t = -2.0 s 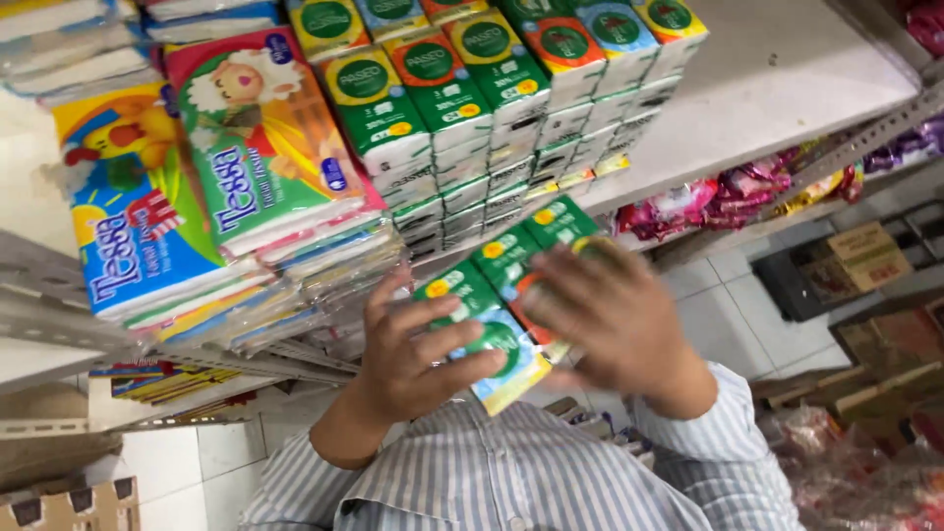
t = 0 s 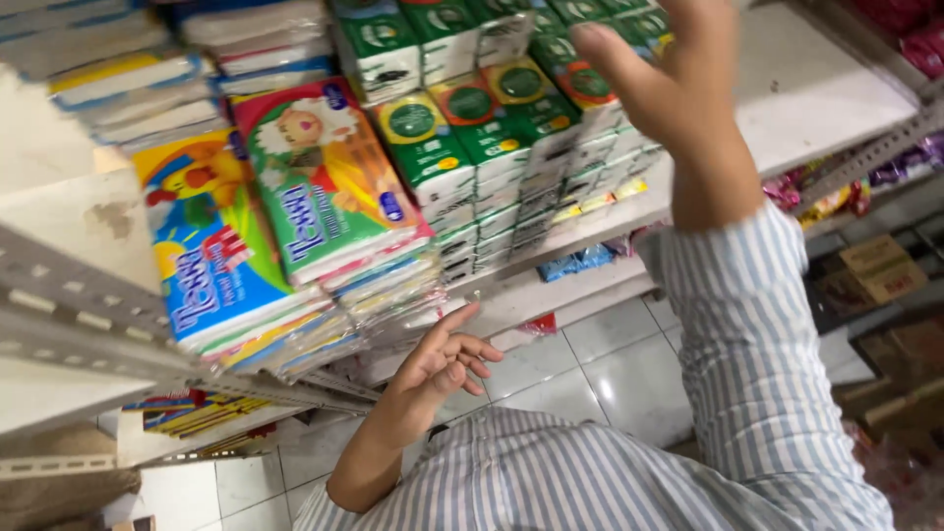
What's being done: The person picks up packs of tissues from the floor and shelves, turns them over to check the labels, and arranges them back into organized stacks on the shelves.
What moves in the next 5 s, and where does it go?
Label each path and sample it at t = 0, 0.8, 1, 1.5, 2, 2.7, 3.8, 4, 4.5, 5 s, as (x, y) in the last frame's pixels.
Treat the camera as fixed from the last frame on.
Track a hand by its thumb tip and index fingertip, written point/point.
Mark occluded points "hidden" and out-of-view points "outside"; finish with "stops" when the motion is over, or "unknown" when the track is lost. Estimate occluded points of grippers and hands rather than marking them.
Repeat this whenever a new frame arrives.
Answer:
green Paseo tissue multipack: hidden outside outside outside outside (610, 372) (604, 346) (671, 349) (586, 294) (619, 288)
left hand: (456, 363)/(475, 307) (745, 455)/(746, 440) (781, 466)/(764, 453) (816, 473)/(791, 458) (733, 476)/(733, 456) (533, 367)/(542, 322) (523, 386)/(507, 311) (546, 376)/(528, 316) (525, 317)/(493, 252) (550, 317)/(520, 250)

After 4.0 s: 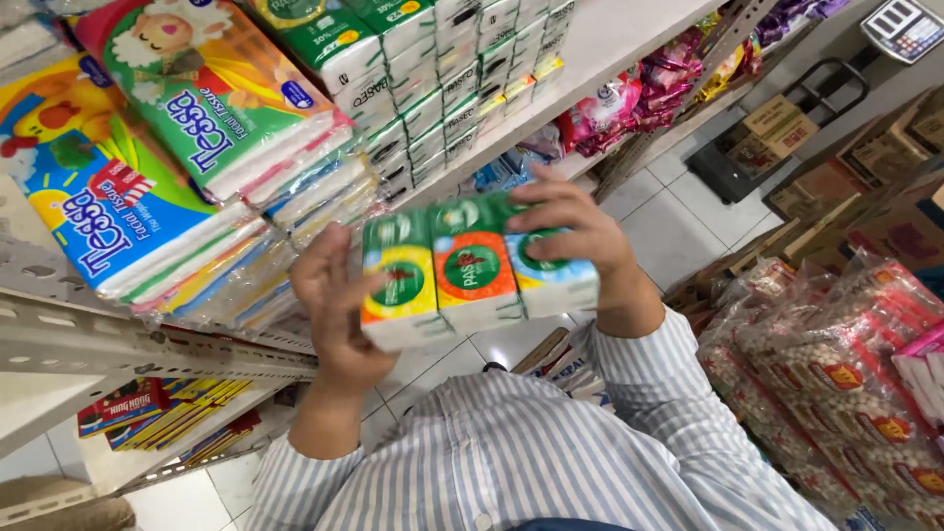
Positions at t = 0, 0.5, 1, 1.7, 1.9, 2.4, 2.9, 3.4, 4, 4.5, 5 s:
green Paseo tissue multipack: (475, 268) (441, 243) (466, 230) (506, 103) (404, 14) outside outside stops
green Paseo tissue multipack: hidden hidden hidden hidden hidden hidden hidden (740, 476) (740, 476) outside (892, 527)
left hand: (424, 326)/(381, 274) (410, 279)/(370, 226) (431, 273)/(394, 219) (321, 293)/(375, 220) (319, 300)/(366, 235) (313, 320)/(364, 279) (332, 340)/(377, 305) (445, 362)/(458, 361) (594, 373)/(578, 399) (708, 375)/(708, 385) (747, 385)/(746, 385)
right hand: (532, 292)/(531, 248) (529, 271)/(502, 245) (473, 318)/(459, 243) (552, 106)/(541, 93) outside (345, 108)/(315, 40) (376, 124)/(357, 49) (578, 364)/(585, 342) (763, 523)/(758, 514) outside outside

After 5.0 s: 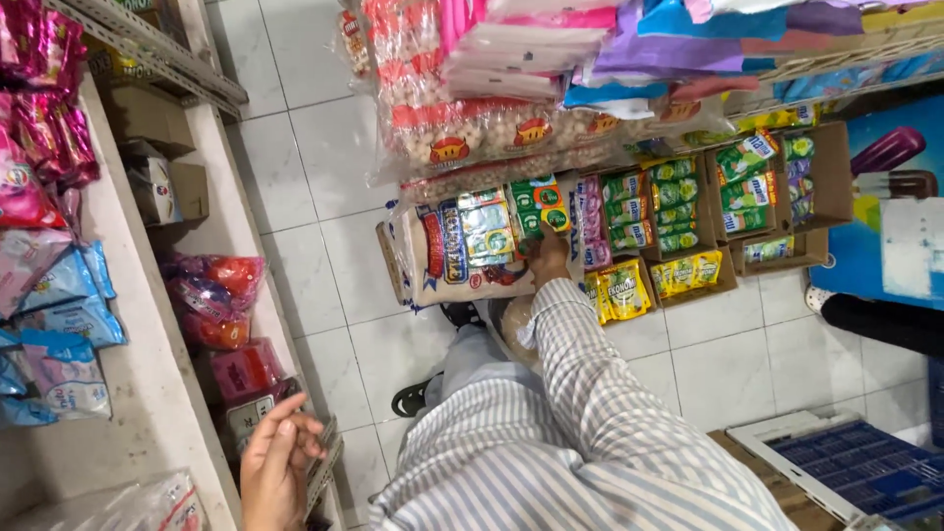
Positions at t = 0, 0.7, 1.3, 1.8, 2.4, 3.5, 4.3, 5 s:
green Paseo tissue multipack: (540, 209) (334, 371) outside outside outside outside hidden hidden
left hand: (288, 424)/(302, 401) (240, 516)/(228, 473) outside outside outside outside outside outside
right hand: (544, 216)/(543, 219) (398, 346)/(366, 295) outside outside outside outside outside outside

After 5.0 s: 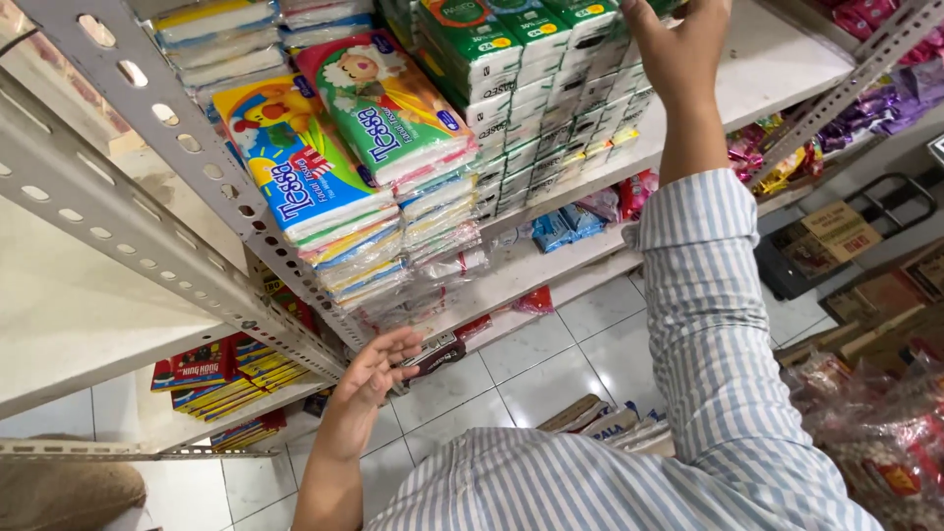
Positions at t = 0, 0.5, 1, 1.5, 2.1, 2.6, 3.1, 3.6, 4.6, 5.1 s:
green Paseo tissue multipack: (649, 9) outside hidden hidden outside hidden hidden hidden hidden hidden
green Paseo tissue multipack: (764, 485) (764, 485) (764, 485) (764, 485) (764, 485) (764, 485) (764, 485) (764, 485) outside (771, 444)
left hand: (377, 373)/(409, 331) (404, 350)/(422, 317) (399, 357)/(404, 329) (404, 349)/(408, 322) (416, 351)/(421, 326) (505, 341)/(520, 325) (592, 395)/(608, 383) (591, 405)/(605, 389) (722, 425)/(717, 419) (624, 409)/(627, 394)

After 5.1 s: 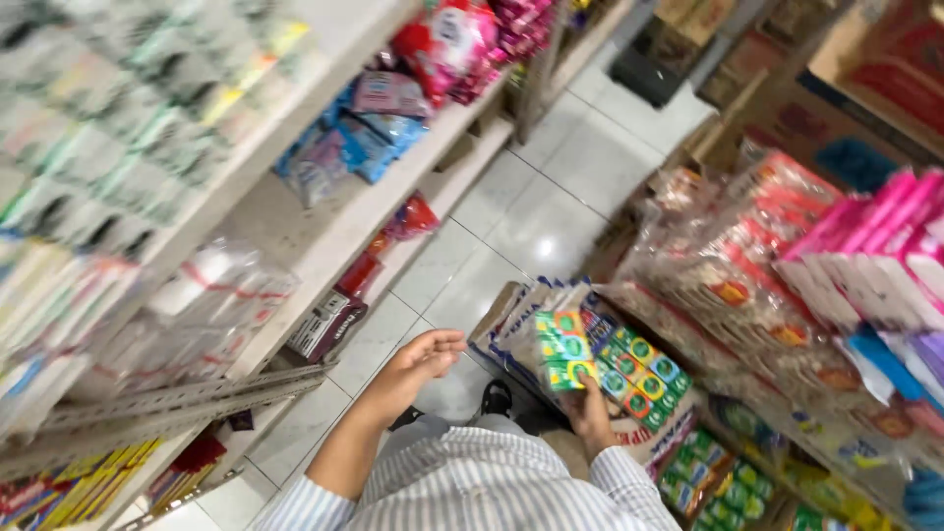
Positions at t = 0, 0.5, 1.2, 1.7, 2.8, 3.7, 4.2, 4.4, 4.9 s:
green Paseo tissue multipack: (565, 350) (300, 374) (166, 366) (109, 371) (122, 340) (297, 272) (126, 313) (149, 313) (210, 358)
left hand: (444, 357)/(457, 337) (286, 363)/(293, 323) (219, 370)/(208, 326) (264, 377)/(234, 373) (237, 374)/(214, 389) (240, 363)/(187, 281) (268, 339)/(184, 314) (283, 347)/(241, 317) (274, 341)/(247, 307)
right hand: (581, 368)/(573, 360) (404, 319)/(402, 307) (285, 333)/(305, 251) (367, 286)/(367, 197) (325, 328)/(275, 182) (361, 302)/(345, 265) (317, 319)/(301, 256) (321, 321)/(297, 283) (333, 317)/(308, 283)

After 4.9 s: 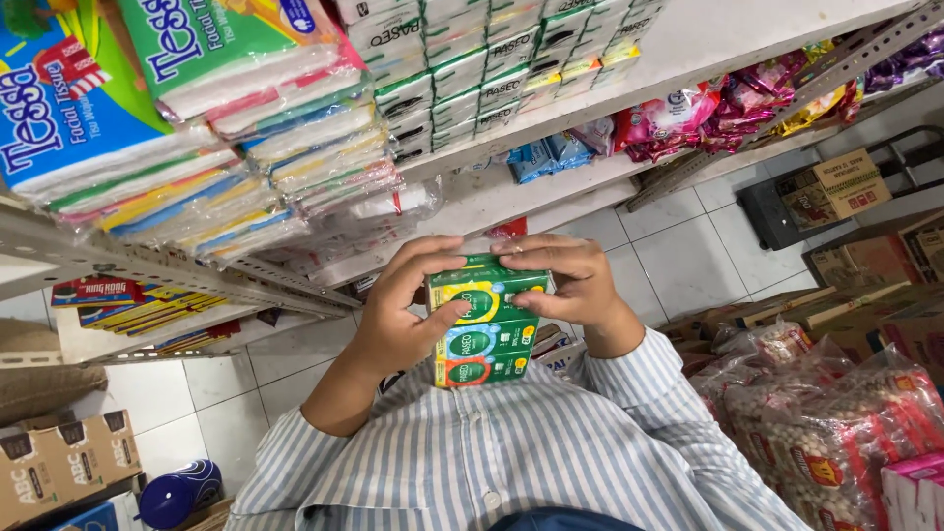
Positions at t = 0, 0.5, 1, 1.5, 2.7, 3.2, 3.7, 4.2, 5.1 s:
green Paseo tissue multipack: (484, 322) (484, 335) (537, 248) outside outside outside hidden hidden hidden
left hand: (468, 307)/(457, 265) (467, 299)/(473, 269) (460, 213)/(460, 203) (655, 55)/outside (511, 36)/outside outside (512, 232)/(466, 139) (684, 393)/(681, 390) (676, 436)/(668, 429)
right hand: (515, 303)/(508, 262) (512, 297)/(514, 233) (603, 313)/(579, 246) outside outside outside (620, 205)/(653, 165) (677, 451)/(682, 440) (725, 466)/(718, 458)

